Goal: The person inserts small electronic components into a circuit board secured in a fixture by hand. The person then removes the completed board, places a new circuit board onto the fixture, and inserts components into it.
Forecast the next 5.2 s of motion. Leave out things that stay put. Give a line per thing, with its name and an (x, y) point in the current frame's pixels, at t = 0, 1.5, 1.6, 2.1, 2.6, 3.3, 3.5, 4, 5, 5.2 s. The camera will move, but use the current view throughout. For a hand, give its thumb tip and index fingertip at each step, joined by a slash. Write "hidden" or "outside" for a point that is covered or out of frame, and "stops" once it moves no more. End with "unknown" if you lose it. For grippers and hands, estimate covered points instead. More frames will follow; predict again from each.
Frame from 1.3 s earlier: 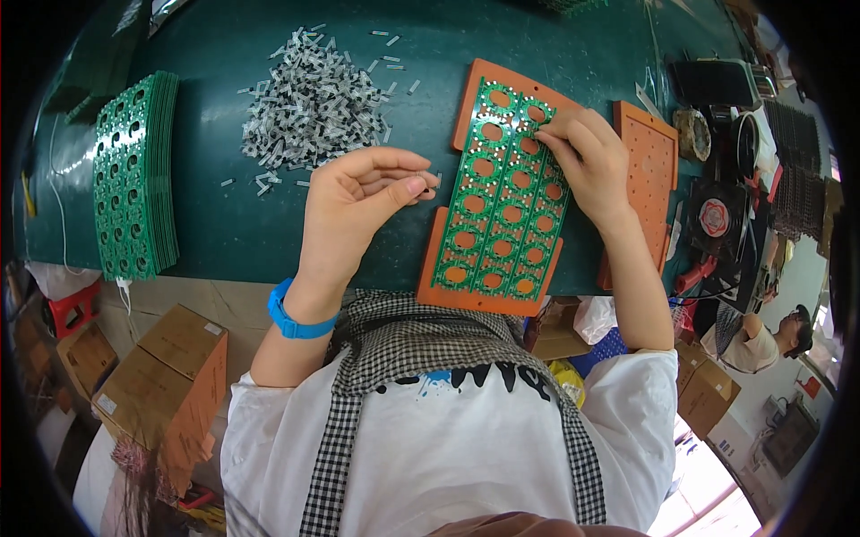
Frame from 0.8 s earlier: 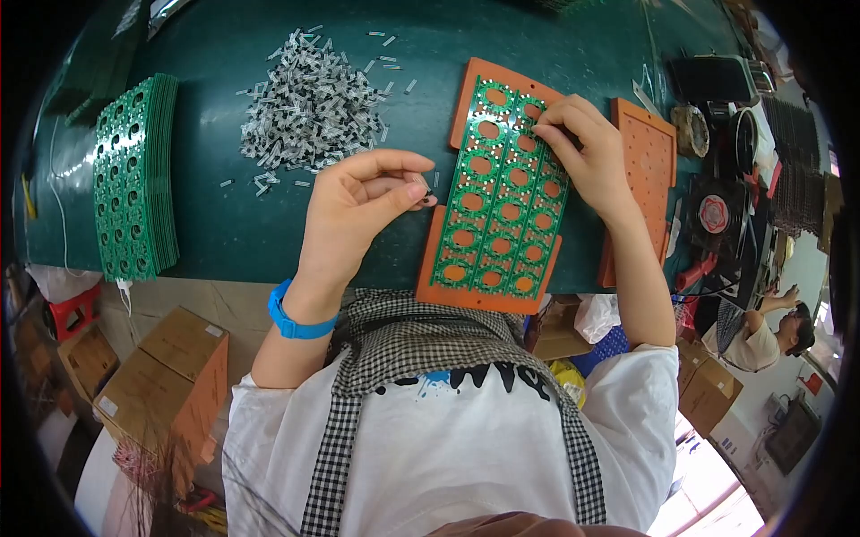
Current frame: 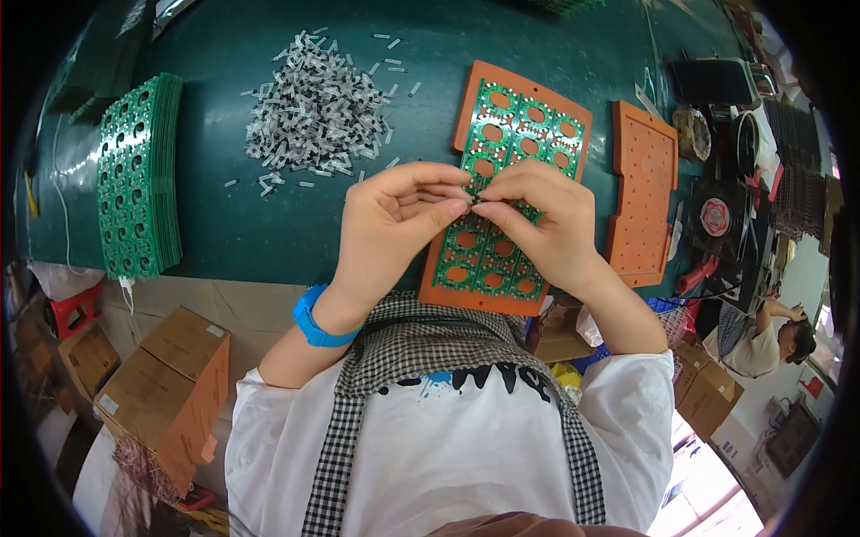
small electronic component: (474, 201) (542, 102) (543, 101) (541, 100) hidden hidden hidden hidden hidden hidden
small electronic component: hidden (452, 187) (457, 188) (459, 191) (469, 200) (505, 294) (506, 302) (571, 115) hidden hidden
left hand: (459, 203)/(463, 175) (441, 194)/(450, 174) (445, 195)/(454, 175) (448, 198)/(457, 179) (457, 204)/(462, 163) (498, 302)/(520, 212) (502, 310)/(527, 222) (451, 207)/(462, 194) (473, 221)/(475, 165) (493, 266)/(507, 206)
right hand: (477, 218)/(486, 192) (548, 101)/(551, 99) (549, 100)/(551, 95) (547, 100)/(549, 97) (545, 115)/(548, 97) (515, 298)/(513, 282) (514, 306)/(515, 295) (578, 117)/(579, 115) (522, 208)/(528, 182) (511, 264)/(510, 246)

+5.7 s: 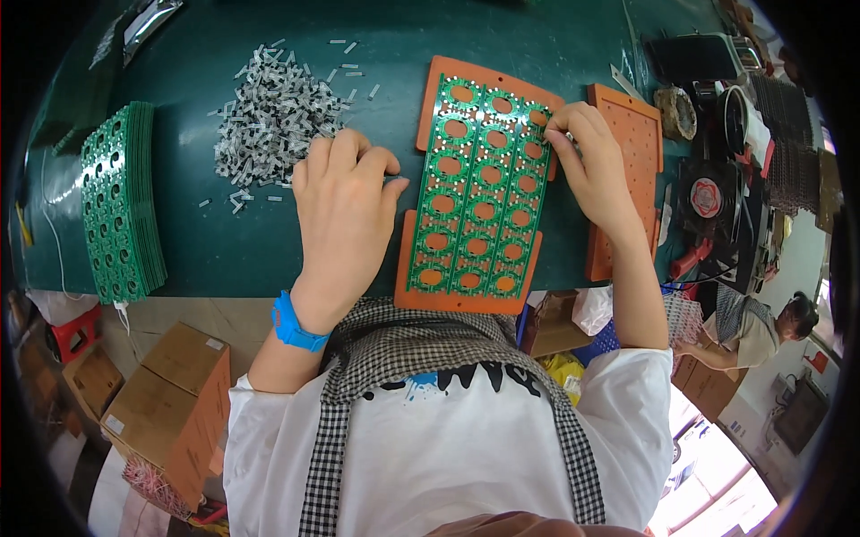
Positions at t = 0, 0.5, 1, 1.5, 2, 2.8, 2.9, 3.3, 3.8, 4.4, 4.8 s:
small electronic component: hidden hidden (409, 200) (474, 259) (539, 162) (537, 168) (535, 173) hidden hidden hidden hidden
small electronic component: hidden hidden hidden hidden hidden (413, 218) (425, 224) (474, 267) (530, 198) stops
small electronic component: hidden hidden hidden hidden hidden hidden hidden hidden (367, 190) (394, 206) (438, 252)
left hand: (393, 183)/(386, 169) (383, 181)/(378, 174) (393, 197)/(394, 169) (459, 250)/(469, 196) (376, 187)/(375, 176) (398, 214)/(398, 189) (411, 219)/(409, 179) (464, 261)/(472, 210) (358, 195)/(350, 181) (376, 206)/(383, 194) (427, 247)/(427, 204)
right hand: (554, 133)/(557, 129) (549, 132)/(553, 128) (546, 141)/(552, 136) (484, 264)/(483, 244) (544, 168)/(548, 163) (542, 170)/(548, 169) (540, 177)/(547, 171) (477, 274)/(483, 258) (539, 201)/(542, 196) stops

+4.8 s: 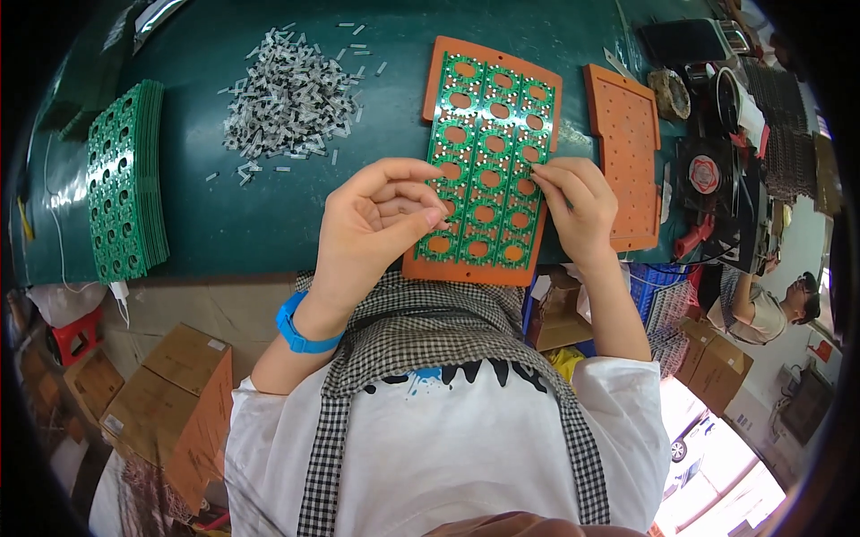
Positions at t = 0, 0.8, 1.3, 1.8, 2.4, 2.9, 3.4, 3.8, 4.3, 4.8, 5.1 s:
green circuit board panel: (492, 160) (492, 160) (492, 160) (492, 160) (492, 160) (492, 160) (492, 160) (487, 163) (524, 149) (476, 140) (476, 140)
orange fixture base plate: (488, 160) (488, 160) (488, 160) (488, 160) (488, 160) (488, 160) (488, 160) (488, 163) (523, 152) (496, 156) (496, 156)
orange pressing plate: (626, 157) (626, 157) (626, 157) (626, 157) (626, 157) (626, 157) (626, 157) (626, 157) (626, 163) (536, 157) (603, 167)
small electronic component: (446, 219) (528, 207) (523, 203) (525, 202) hidden hidden hidden hidden hidden hidden hidden
small electronic component: hidden hidden hidden (431, 196) (494, 263) (521, 236) (514, 239) hidden hidden hidden hidden
left hand: (435, 213)/(434, 172) (362, 164)/(343, 139) (337, 149)/(329, 149) (422, 202)/(425, 183) (482, 261)/(489, 210) (322, 149)/(314, 141) (343, 160)/(334, 139) (407, 288)/(439, 194) (474, 252)/(479, 160) (431, 180)/(414, 132) (450, 194)/(425, 130)
right hand: (537, 181)/(539, 170) (535, 214)/(536, 208) (531, 209)/(534, 201) (529, 210)/(532, 201) (498, 271)/(507, 253) (527, 240)/(532, 235) (519, 250)/(527, 238) (590, 194)/(621, 163) (598, 154)/(631, 123) (489, 154)/(526, 98) (564, 156)/(594, 116)

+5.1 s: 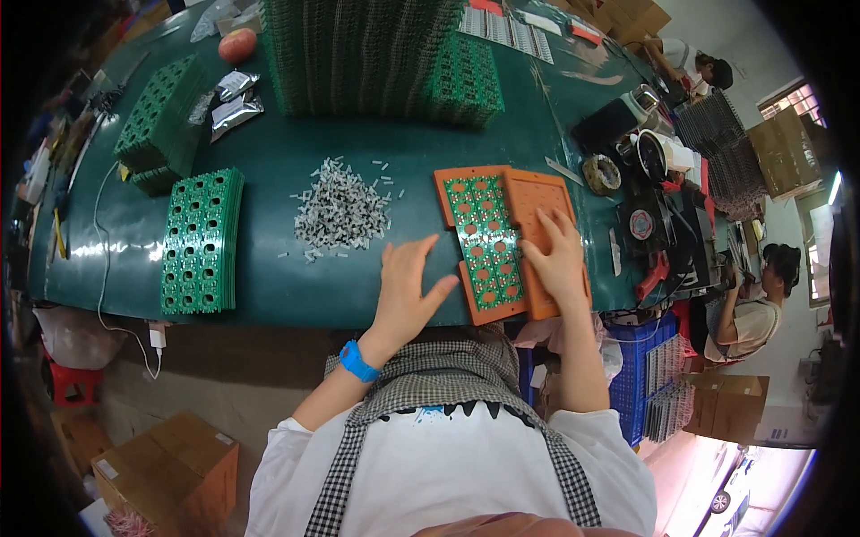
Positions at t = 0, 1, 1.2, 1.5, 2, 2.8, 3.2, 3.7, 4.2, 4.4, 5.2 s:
green circuit board panel: (489, 242) (491, 79) (464, 74) (458, 75) (458, 75) stops
orange pressing plate: (548, 243) (569, 239) stops
green circuit board panel: (196, 242) hidden hidden hidden hidden (193, 254) (182, 250) (466, 250) (477, 258) stops
green circuit board panel: hidden hidden hidden hidden hidden hidden (191, 259) (326, 290) (319, 303) (329, 305) (188, 265)
left hand: (448, 279)/(428, 238) (426, 303)/(406, 245) unknown
right hand: (524, 246)/(540, 211) (517, 91)/(514, 91) (494, 82)/(492, 82) (487, 82)/(486, 83) (484, 84)/(484, 86) (477, 298)/(480, 253) (488, 303)/(494, 261) (498, 266)/(514, 227) (504, 277)/(513, 243) (504, 273)/(512, 243) (500, 270)/(507, 241)

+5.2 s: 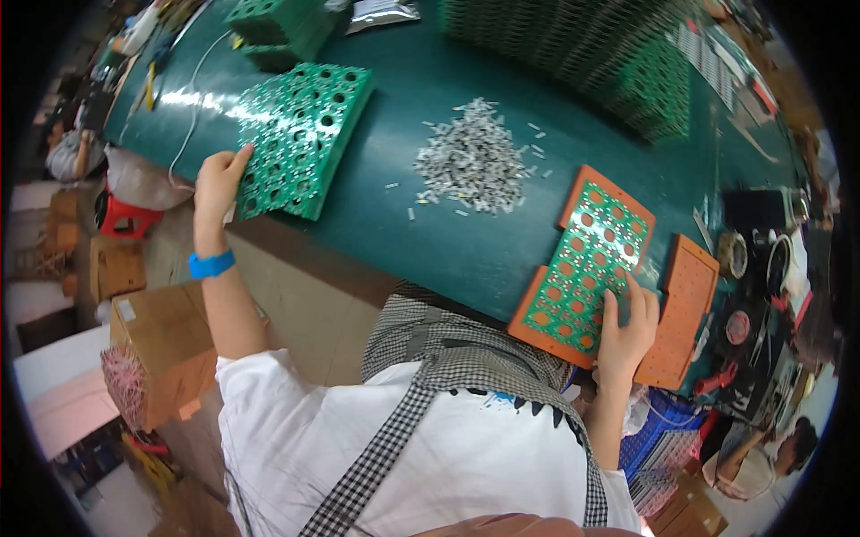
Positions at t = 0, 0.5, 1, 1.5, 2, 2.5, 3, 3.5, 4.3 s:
small electronic component: hidden hidden (440, 219) (557, 259) (603, 188) (601, 190) (596, 192) hidden hidden
small electronic component: hidden hidden hidden hidden hidden hidden hidden (532, 234) (547, 258)
left hand: (249, 143)/(234, 173) (400, 215)/(401, 205) (436, 224)/(435, 214) (552, 250)/(551, 225) (418, 206)/(383, 151) (484, 201)/(459, 134) (466, 200)/(462, 196) (524, 230)/(523, 204) (543, 258)/(548, 258)
right hand: (604, 296)/(626, 271) (554, 292)/(577, 240) (581, 235)/(599, 185) (563, 264)/(562, 243) (610, 192)/(610, 190) (607, 192)/(608, 191) (600, 202)/(603, 192) (542, 240)/(541, 222) (555, 259)/(555, 236)

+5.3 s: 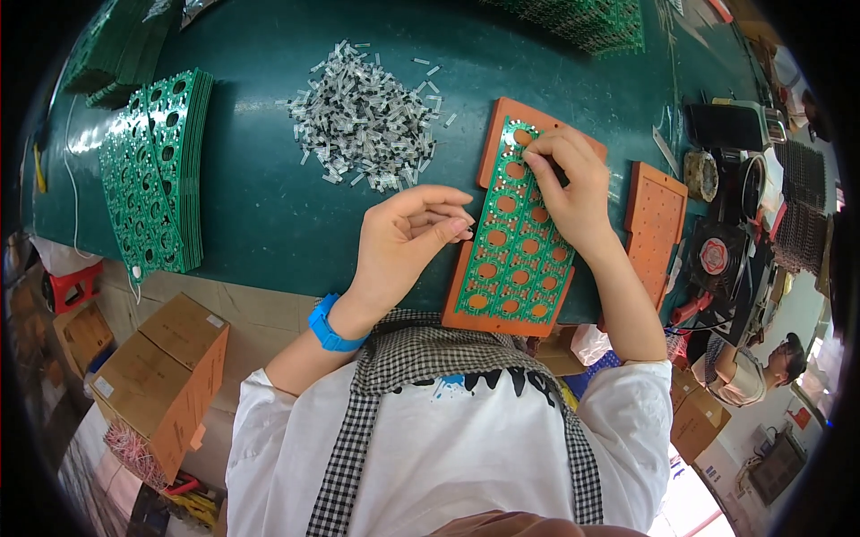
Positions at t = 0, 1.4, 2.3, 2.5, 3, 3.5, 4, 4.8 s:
small electronic component: (469, 228) (514, 187) (517, 187) (517, 185) (509, 185) hidden hidden hidden
small electronic component: hidden hidden (453, 236) (437, 219) (459, 229) (508, 222) (507, 216) hidden
small electronic component: hidden hidden hidden hidden hidden hidden (401, 189) (476, 260)
left hand: (461, 221)/(467, 199) (396, 197)/(396, 188) (441, 241)/(450, 219) (421, 221)/(428, 206) (445, 231)/(449, 201) (435, 226)/(426, 196) (389, 193)/(384, 190) (461, 259)/(466, 231)
right hand: (530, 156)/(533, 149) (522, 191)/(524, 186) (526, 193)/(529, 189) (525, 192)/(529, 188) (517, 205)/(516, 189) (512, 231)/(514, 225) (513, 219)/(521, 215) (481, 270)/(487, 258)

